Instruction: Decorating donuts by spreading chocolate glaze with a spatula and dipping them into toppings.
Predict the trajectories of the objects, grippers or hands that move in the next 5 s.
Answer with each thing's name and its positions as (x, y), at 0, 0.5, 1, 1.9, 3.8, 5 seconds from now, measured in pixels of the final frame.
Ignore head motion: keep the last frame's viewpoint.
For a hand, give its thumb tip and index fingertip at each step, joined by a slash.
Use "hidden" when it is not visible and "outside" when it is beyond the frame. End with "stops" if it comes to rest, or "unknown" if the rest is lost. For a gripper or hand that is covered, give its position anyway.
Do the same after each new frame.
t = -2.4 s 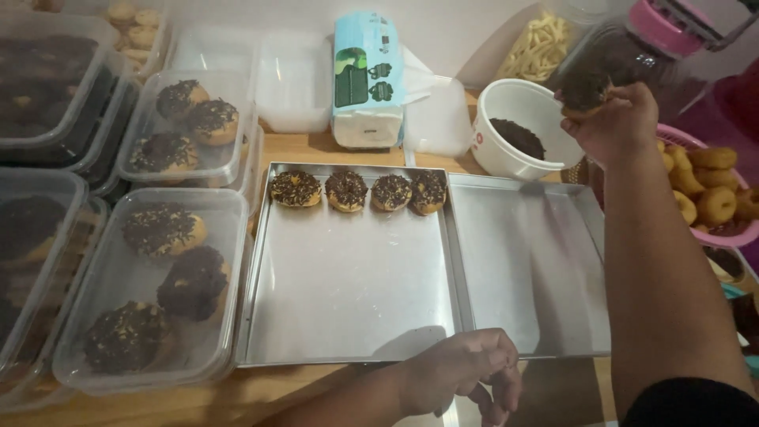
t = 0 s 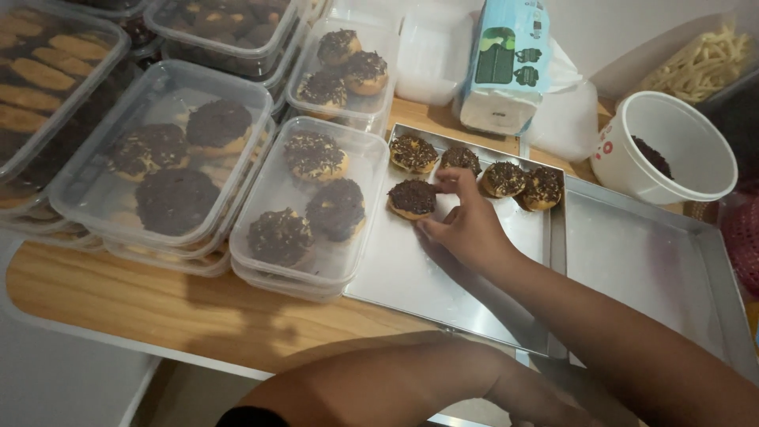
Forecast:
chocolate sprinkle donut: (412, 198) (405, 195) (396, 197) stops
ring donut: hidden hidden hidden outside (594, 379) (564, 363)
right hand: (427, 225)/(441, 178) (412, 225)/(433, 172) (434, 221)/(459, 181) outside outside outside

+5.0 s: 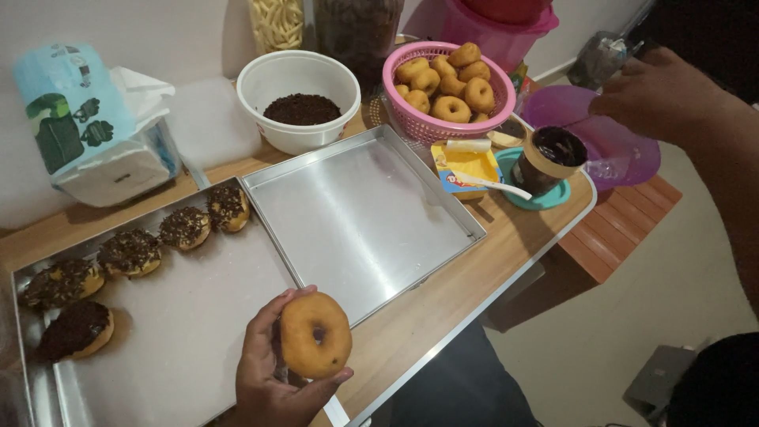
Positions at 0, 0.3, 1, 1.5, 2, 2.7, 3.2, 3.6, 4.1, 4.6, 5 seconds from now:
ring donut: (315, 336) (318, 337) (322, 337) (319, 338) (319, 335) (318, 335) (311, 333) (318, 331) (489, 233) (488, 255) (430, 298)
metal spreading knife: (584, 120) (579, 114) (594, 149) (584, 158) (583, 170) (589, 170) (582, 172) (604, 181) (599, 169) (545, 241) (480, 257)
left hand: (349, 375)/(291, 296) (353, 375)/(293, 297) (358, 377)/(299, 297) (355, 376)/(295, 298) (354, 374)/(298, 295) (353, 373)/(293, 295) (346, 369)/(287, 293) (357, 371)/(293, 291) (516, 265)/(475, 202) (510, 296)/(473, 221) (447, 356)/(415, 255)
right hand: (628, 120)/(594, 108) (633, 110)/(596, 112) (611, 146)/(611, 143) (600, 151)/(591, 154) (601, 162)/(592, 169) (604, 162)/(591, 171) (606, 165)/(594, 167) (624, 185)/(615, 187) (618, 189)/(626, 206) (585, 259)/(576, 245) (544, 247)/(523, 240)

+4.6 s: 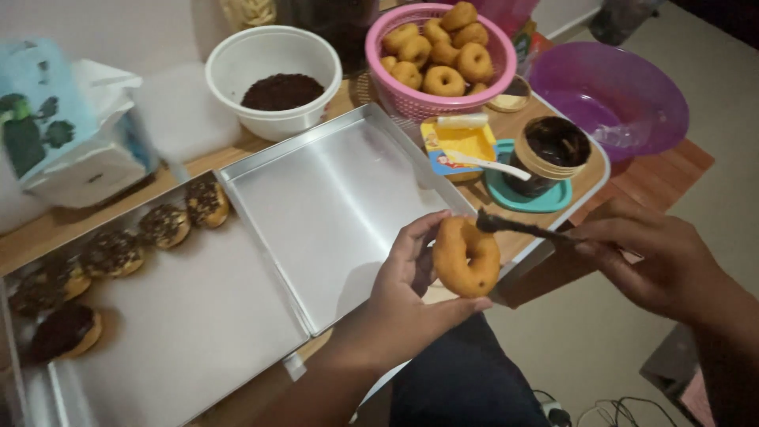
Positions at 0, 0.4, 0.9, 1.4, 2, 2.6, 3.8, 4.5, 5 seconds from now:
ring donut: (466, 256) (399, 307) (338, 340) (336, 344) (326, 334) (322, 322) (314, 304) (329, 318) (323, 319)
metal spreading knife: (540, 232) (460, 256) (433, 292) (443, 301) (416, 303) (417, 323) (399, 312) (388, 291) (416, 276)
left hand: (489, 303)/(451, 218) (413, 373)/(386, 259) (348, 400)/(334, 295) (343, 406)/(328, 293) (332, 400)/(323, 286) (333, 383)/(312, 278) (337, 358)/(296, 273) (352, 369)/(311, 284) (340, 373)/(311, 281)
right hand: (583, 251)/(573, 236) (531, 245)/(505, 239) (500, 281)/(472, 265) (516, 276)/(472, 268) (482, 304)/(445, 275) (462, 303)/(439, 308) (433, 315)/(429, 306) (431, 294)/(409, 288) (466, 275)/(443, 273)

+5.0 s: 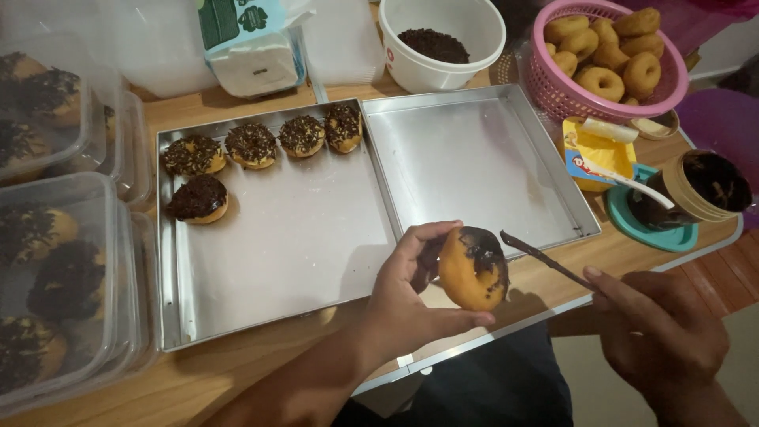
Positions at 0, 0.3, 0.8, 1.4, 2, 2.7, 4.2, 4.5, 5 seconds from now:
ring donut: (473, 269) (462, 275) (459, 277) (460, 248) (468, 257) (474, 263) (480, 267) (480, 269) (487, 274)
metal spreading knife: (551, 263) (548, 283) (536, 288) (535, 284) (500, 273) (539, 271) (531, 288) (550, 285) (550, 271)
left hand: (490, 323)/(460, 232) (457, 304)/(475, 242) (442, 297)/(481, 249) (472, 297)/(445, 213) (484, 310)/(452, 224) (488, 312)/(455, 229) (485, 323)/(468, 228) (487, 320)/(468, 230) (492, 324)/(477, 235)
right hand: (610, 280)/(591, 269) (612, 285)/(600, 272) (613, 299)/(587, 274) (596, 305)/(578, 287) (556, 290)/(547, 280) (590, 302)/(568, 304) (593, 306)/(574, 298) (609, 296)/(588, 288) (610, 288)/(590, 280)

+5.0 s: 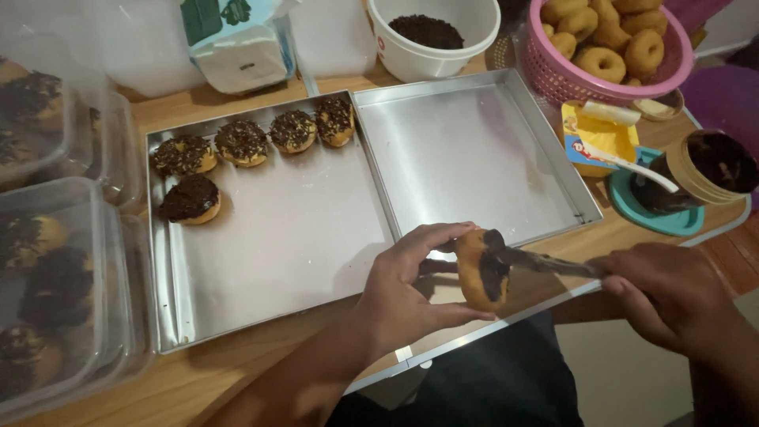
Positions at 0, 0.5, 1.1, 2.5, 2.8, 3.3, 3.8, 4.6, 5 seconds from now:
ring donut: (483, 269) (484, 274) (479, 262) (455, 255) (456, 251) (455, 248) (455, 247) (466, 252) (460, 244)
metal spreading knife: (550, 263) (550, 281) (539, 295) outside (748, 178) outside outside (740, 211) (516, 291)
left hand: (489, 320)/(472, 230) (488, 320)/(480, 233) (481, 318)/(468, 222) (464, 303)/(438, 219) (464, 297)/(438, 215) (464, 295)/(436, 213) (464, 295)/(436, 213) (475, 302)/(445, 218) (474, 300)/(435, 218)
right hand: (612, 279)/(592, 271) (612, 291)/(591, 285) (594, 296)/(575, 285) outside outside outside outside (758, 258)/(737, 290) (564, 320)/(556, 318)

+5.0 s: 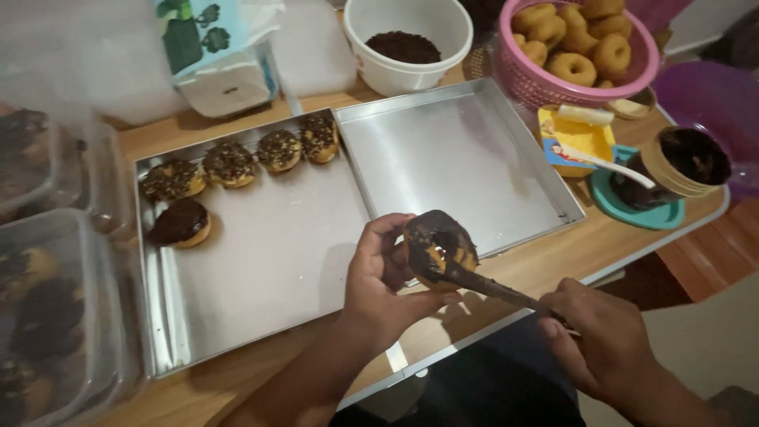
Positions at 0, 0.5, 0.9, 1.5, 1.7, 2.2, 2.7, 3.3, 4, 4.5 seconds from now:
ring donut: (440, 249) (437, 247) (417, 232) (444, 251) (440, 249) (439, 244) (448, 261) (458, 271) (467, 275) (466, 274)
metal spreading knife: (500, 292) (499, 277) (521, 280) (494, 299) (500, 295) (561, 263) (542, 291) (531, 279) (527, 252) (513, 280)
left hand: (456, 304)/(415, 225) (451, 299)/(412, 222) (434, 286)/(394, 209) (453, 309)/(424, 223) (448, 307)/(421, 220) (450, 298)/(418, 213) (435, 303)/(444, 223) (450, 320)/(452, 228) (467, 327)/(459, 234) (466, 327)/(458, 233)
right hand: (547, 318)/(540, 316) (532, 300)/(538, 299) (566, 304)/(565, 299) (534, 318)/(545, 359) (542, 316)/(554, 359) (592, 299)/(550, 307) (587, 298)/(569, 258) (590, 293)/(567, 255) (582, 285)/(558, 242) (568, 291)/(542, 263)

